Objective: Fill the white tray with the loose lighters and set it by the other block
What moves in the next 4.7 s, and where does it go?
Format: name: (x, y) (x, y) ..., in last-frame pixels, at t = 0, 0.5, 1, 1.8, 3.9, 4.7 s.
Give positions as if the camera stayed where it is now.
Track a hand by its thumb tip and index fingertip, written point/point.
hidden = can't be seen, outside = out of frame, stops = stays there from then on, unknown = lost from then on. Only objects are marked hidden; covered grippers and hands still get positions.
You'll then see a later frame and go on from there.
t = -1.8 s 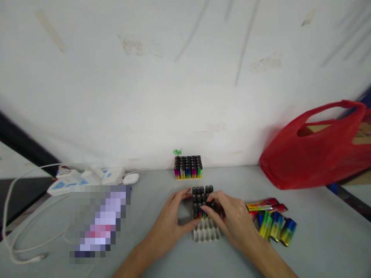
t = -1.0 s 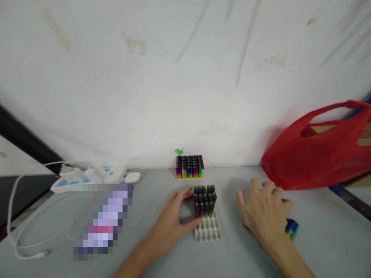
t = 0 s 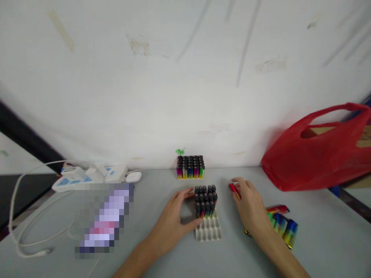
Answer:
red and yellow lighter: (234, 190) (227, 194) (231, 196) (229, 197) (228, 195) (219, 206)
right hand: (237, 191)/(232, 183) (225, 194)/(222, 191) (224, 183)/(230, 204) (222, 191)/(232, 207) (227, 182)/(220, 195) (218, 191)/(220, 204)

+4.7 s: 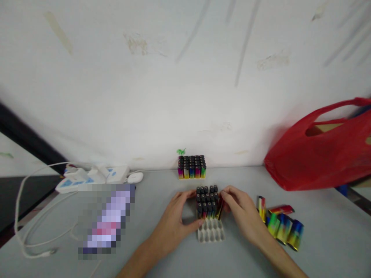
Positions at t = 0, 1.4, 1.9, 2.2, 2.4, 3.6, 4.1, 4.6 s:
red and yellow lighter: (254, 217) (254, 217) (254, 217) (254, 217) (254, 217) (225, 205) (231, 181) (241, 179)
silver and yellow lighter: (260, 206) (260, 206) (260, 206) (260, 206) (260, 206) (231, 200) (228, 196) (228, 196)
red and yellow lighter: (281, 209) (281, 209) (281, 209) (281, 209) (272, 205) (236, 188) hidden hidden
right hand: (220, 191)/(222, 205) (220, 200)/(219, 206) (224, 192)/(225, 203) (236, 196)/(246, 187) (252, 215)/(261, 196) (223, 202)/(226, 203) (229, 181)/(229, 183) (234, 179)/(236, 181)

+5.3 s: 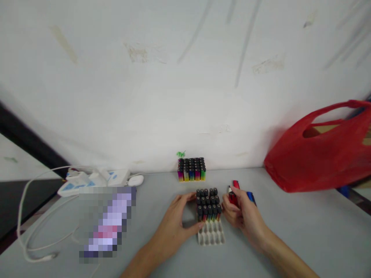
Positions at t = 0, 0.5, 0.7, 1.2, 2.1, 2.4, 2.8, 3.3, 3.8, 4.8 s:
red and yellow lighter: (233, 198) (232, 198) (231, 197) (232, 197) (233, 197) (233, 196) (232, 192) (222, 216) (204, 224) (202, 220)
left hand: (201, 223)/(199, 195) (201, 223)/(198, 195) (201, 223)/(199, 195) (201, 223)/(199, 195) (200, 223)/(199, 195) (200, 223)/(199, 195) (205, 258)/(194, 188) (208, 252)/(192, 186) (208, 251)/(193, 186) (207, 252)/(195, 188)
right hand: (227, 187)/(237, 211) (227, 188)/(236, 211) (226, 187)/(235, 209) (228, 186)/(236, 210) (227, 188)/(237, 208) (227, 183)/(233, 206) (233, 180)/(223, 183) (220, 213)/(217, 203) (204, 238)/(202, 227) (227, 195)/(233, 186)

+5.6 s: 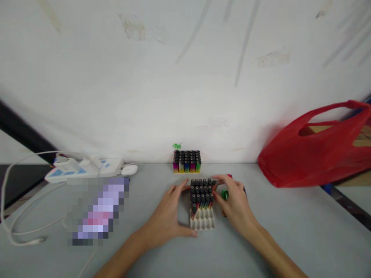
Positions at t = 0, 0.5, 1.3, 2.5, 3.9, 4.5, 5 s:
silver and yellow lighter: (219, 183) (228, 186) (227, 187) (224, 190) (227, 189) (205, 218) (203, 217)
right hand: (218, 192)/(212, 179) (222, 178)/(221, 185) (226, 175)/(224, 196) (223, 179)/(228, 202) (228, 187)/(220, 193) (207, 220)/(200, 217) (207, 221)/(198, 216)

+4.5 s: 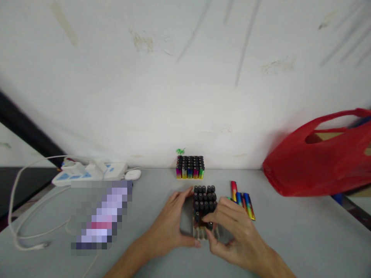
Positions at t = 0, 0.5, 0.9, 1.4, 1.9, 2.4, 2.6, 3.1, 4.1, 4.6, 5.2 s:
silver and yellow lighter: (209, 225) (206, 224) (204, 221) (202, 218) stops
red and yellow lighter: (234, 191) (234, 191) (234, 191) (234, 191) (226, 191) (227, 185) (234, 187) (231, 194) (233, 198) stops
right hand: (210, 229)/(203, 225) (211, 229)/(202, 224) (206, 225)/(200, 218) (233, 188)/(239, 186) (226, 191)/(229, 193) (231, 181)/(229, 184) (231, 184)/(232, 187) (233, 180)/(233, 202) (228, 188)/(236, 208) (228, 185)/(235, 209) (227, 190)/(235, 209)

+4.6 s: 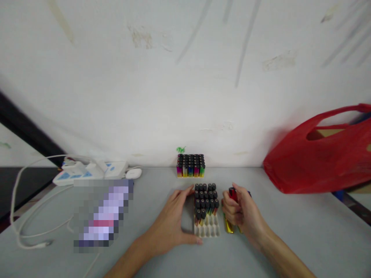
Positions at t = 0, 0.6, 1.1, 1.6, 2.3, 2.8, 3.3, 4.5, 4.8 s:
red and yellow lighter: (233, 195) (234, 195) (233, 196) (229, 188) (212, 219) (211, 217) (208, 216) stops
green and yellow lighter: (228, 222) (228, 222) (228, 222) (228, 222) (228, 222) (228, 222) (228, 222) (230, 196) (234, 195)
right hand: (228, 183)/(236, 206) (228, 188)/(236, 206) (233, 179)/(222, 196) (229, 185)/(221, 191) (206, 228)/(207, 217) (207, 225)/(205, 214) (224, 191)/(221, 195) (225, 184)/(230, 192) (228, 181)/(229, 188)

